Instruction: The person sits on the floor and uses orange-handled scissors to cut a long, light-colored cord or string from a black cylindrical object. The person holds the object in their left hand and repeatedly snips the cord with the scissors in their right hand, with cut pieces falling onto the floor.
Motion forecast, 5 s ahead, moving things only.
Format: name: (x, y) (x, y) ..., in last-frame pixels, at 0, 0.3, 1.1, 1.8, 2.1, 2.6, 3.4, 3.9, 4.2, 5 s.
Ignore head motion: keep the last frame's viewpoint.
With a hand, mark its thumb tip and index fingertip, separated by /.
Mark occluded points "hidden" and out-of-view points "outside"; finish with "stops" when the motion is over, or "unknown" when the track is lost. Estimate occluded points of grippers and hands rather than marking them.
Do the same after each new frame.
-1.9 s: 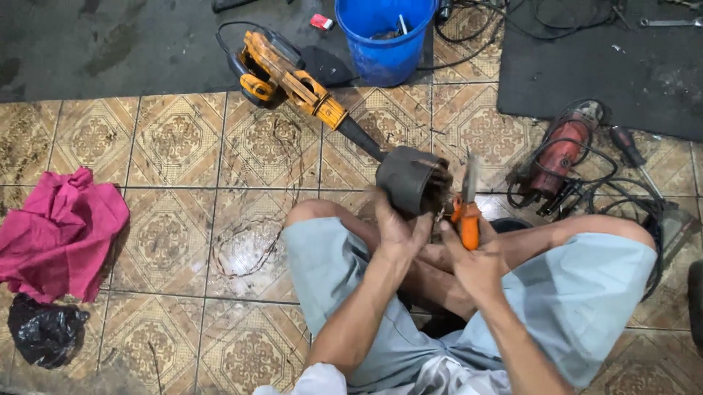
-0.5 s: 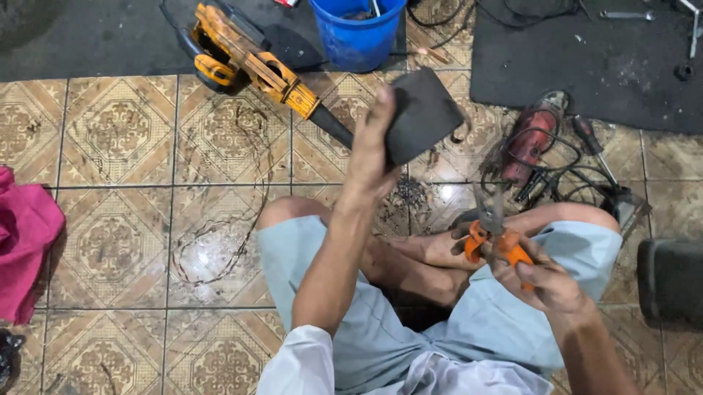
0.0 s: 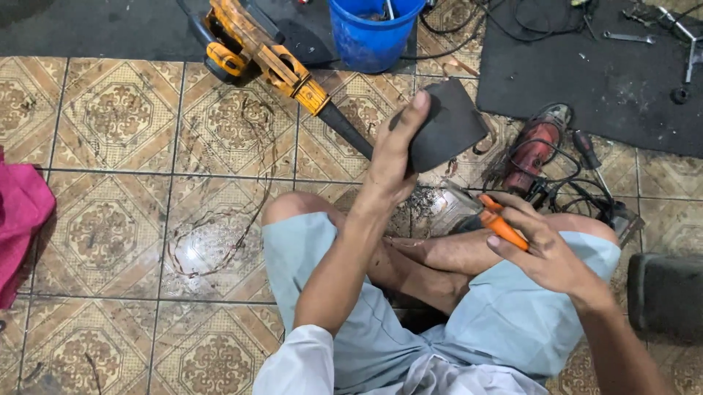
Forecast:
black cylindrical motor housing: (445, 125) (445, 133) (438, 133) (431, 147) (435, 152) (457, 167) (459, 177) (457, 179) (433, 160) (449, 173)
orange-handled pliers: (491, 215) (482, 222) (505, 253) (476, 275) (492, 241) (498, 227) (485, 248) (463, 249) (486, 254) (490, 236)
left hand: (421, 100)/(442, 99) (428, 109)/(445, 109) (410, 101)/(436, 103) (403, 114)/(435, 118) (410, 121)/(425, 125) (440, 142)/(446, 139) (443, 151)/(450, 151) (445, 149)/(443, 159) (409, 128)/(430, 134) (429, 144)/(440, 148)
right hand: (491, 239)/(477, 218) (472, 243)/(475, 239) (511, 274)/(494, 254) (503, 309)/(465, 281) (509, 273)/(481, 241) (518, 253)/(505, 217) (492, 269)/(480, 221) (460, 273)/(474, 240) (486, 277)/(477, 243) (520, 254)/(501, 237)

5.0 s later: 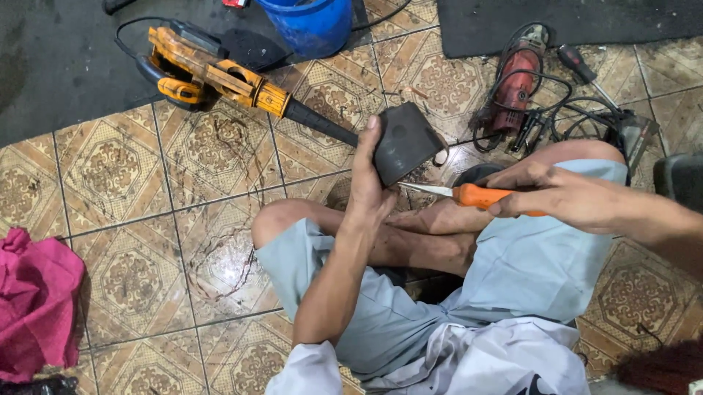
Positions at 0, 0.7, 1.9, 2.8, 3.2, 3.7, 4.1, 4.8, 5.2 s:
black cylindrical motor housing: (406, 143) (413, 146) (399, 145) (407, 137) (416, 140) (433, 146) (413, 143) (398, 149) (397, 156)
orange-handled pliers: (466, 194) (462, 190) (443, 210) (443, 211) (457, 220) (489, 220) (471, 223) (442, 209) (454, 215)
left hand: (374, 121)/(393, 119) (383, 123)/(399, 121) (362, 124)/(380, 121) (364, 121)/(402, 114) (374, 118)/(404, 107) (396, 126)/(423, 122) (368, 132)/(405, 108) (346, 148)/(397, 113) (355, 159)/(376, 127)
right hand: (497, 206)/(480, 191) (487, 219)/(489, 218) (457, 237)/(441, 191) (446, 238)/(433, 207) (462, 242)/(448, 200) (485, 246)/(494, 211) (488, 235)/(478, 225) (461, 224)/(459, 203) (456, 256)/(455, 231)

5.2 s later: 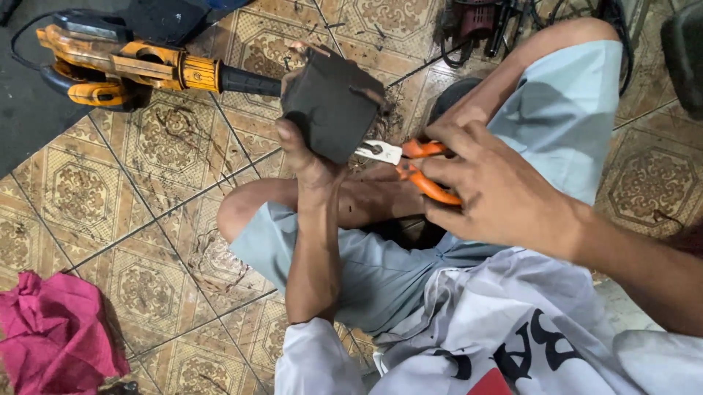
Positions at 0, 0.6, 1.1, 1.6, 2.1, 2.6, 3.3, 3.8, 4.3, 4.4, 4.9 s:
black cylindrical motor housing: (333, 106) (318, 103) (322, 95) (356, 93) (351, 101) (353, 93) (374, 107) (389, 128) (424, 130) (411, 140) (389, 146)
orange-handled pliers: (409, 161) (387, 169) (391, 173) (415, 183) (410, 186) (411, 167) (447, 146) (481, 125) (464, 75) (441, 96) (441, 106)
left hand: (280, 127)/(300, 78) (251, 113)/(293, 69) (253, 87)/(301, 56) (296, 91)/(325, 56) (283, 109)/(324, 66) (292, 84)/(329, 53) (340, 142)/(329, 70) (423, 171)/(319, 128) (390, 128)/(381, 119) (372, 109)/(386, 130) (359, 123)/(383, 124)
right hand: (419, 208)/(414, 179) (401, 201)/(405, 178) (403, 198)/(394, 190) (437, 202)/(418, 203) (413, 210)/(403, 200) (411, 191)/(420, 182) (466, 182)/(444, 157) (501, 148)/(485, 139) (429, 127)/(441, 97) (417, 148)/(424, 107) (445, 125)/(441, 125)

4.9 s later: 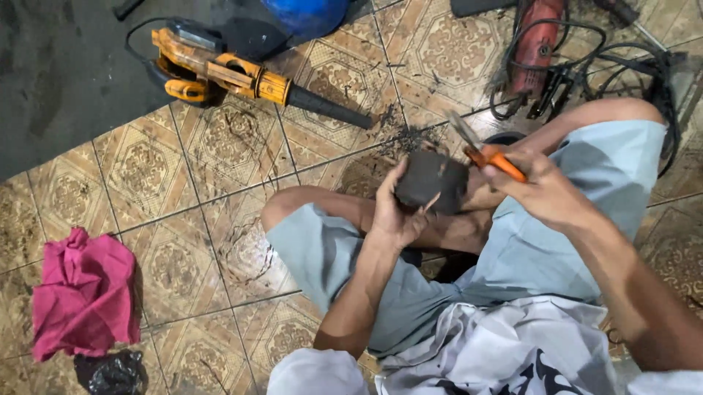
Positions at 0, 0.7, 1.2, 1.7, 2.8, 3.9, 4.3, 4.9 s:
black cylindrical motor housing: (431, 182) (422, 134) (423, 146) (421, 147) (409, 147) (413, 151) stops
orange-handled pliers: (484, 156) (446, 191) (445, 184) (435, 190) (432, 192) (433, 199) (430, 203) (425, 208)
left hand: (408, 157)/(428, 161) (396, 117)/(418, 124) (401, 137)/(416, 132) (401, 142)/(420, 132) (382, 138)/(402, 126) (395, 142)/(405, 133) (411, 143)/(406, 137) (399, 143)/(411, 134)
right hand: (485, 173)/(481, 172) (436, 195)/(443, 221) (436, 185)/(440, 197) (427, 213)/(457, 191) (422, 212)/(431, 214) (425, 209)/(424, 211) (432, 225)/(440, 219) (421, 229)/(431, 236)

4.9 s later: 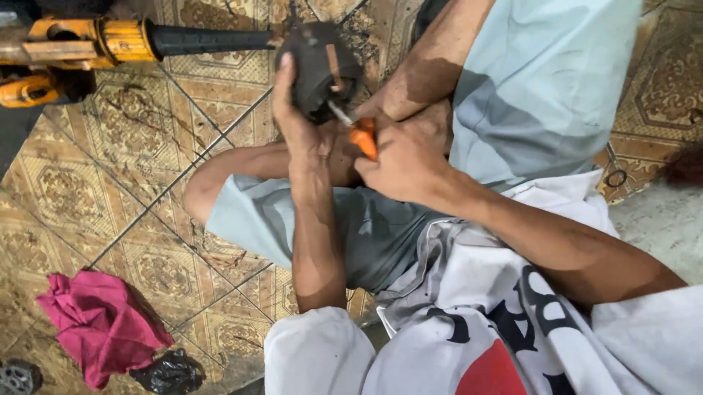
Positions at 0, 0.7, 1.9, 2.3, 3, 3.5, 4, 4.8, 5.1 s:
black cylindrical motor housing: (319, 70) (311, 73) (328, 67) (320, 69) (319, 72) (326, 87) (330, 85) (323, 73) (331, 80)
orange-handled pliers: (361, 132) (362, 136) (368, 129) (373, 124) (381, 125) (382, 120) (390, 112) (371, 103) (391, 105)
left hand: (289, 61)/(306, 39) (271, 65)/(293, 42) (301, 64)/(315, 49) (309, 48)/(313, 48) (326, 62)/(294, 36) (337, 71)/(298, 62) (335, 49)/(307, 50) (306, 52)/(317, 48) (310, 45)/(334, 45)
right hand: (365, 160)/(381, 162) (360, 165)/(370, 160) (370, 167)/(390, 154) (382, 158)/(383, 140) (392, 146)/(396, 123) (393, 139)/(399, 117) (398, 149)/(384, 122) (399, 136)/(406, 132) (420, 126)/(414, 93)

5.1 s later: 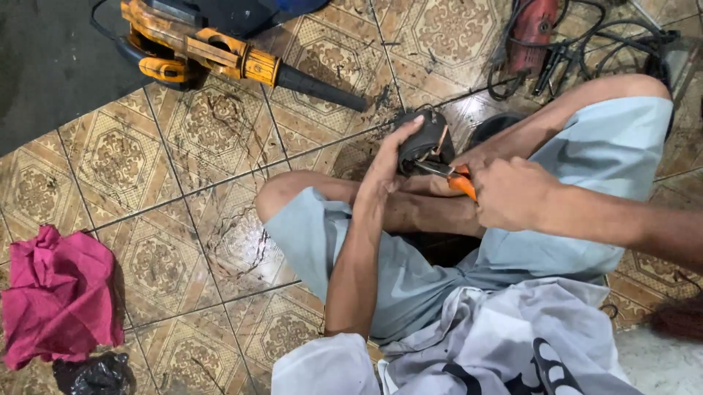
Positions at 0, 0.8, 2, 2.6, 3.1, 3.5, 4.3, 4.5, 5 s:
black cylindrical motor housing: (423, 143) (461, 110) (449, 154) (441, 147) (452, 157) (445, 165) (452, 157) (458, 160) (444, 158)
orange-handled pliers: (458, 177) (490, 141) (487, 176) (480, 157) (479, 182) (476, 189) (481, 177) (486, 178) (475, 184)
left hand: (424, 114)/(431, 122) (434, 171)/(406, 104) (468, 183)/(437, 121) (467, 167)/(423, 116) (471, 195)/(436, 129) (472, 196)/(432, 133) (470, 182)/(447, 127) (480, 186)/(443, 132) (476, 183)/(429, 129)
right hand: (480, 198)/(477, 174) (498, 163)/(501, 163) (494, 198)/(501, 198) (500, 152)/(489, 140) (499, 211)/(510, 201) (500, 209)/(508, 199) (505, 187)/(510, 169) (500, 203)/(510, 185) (501, 198)/(508, 193)

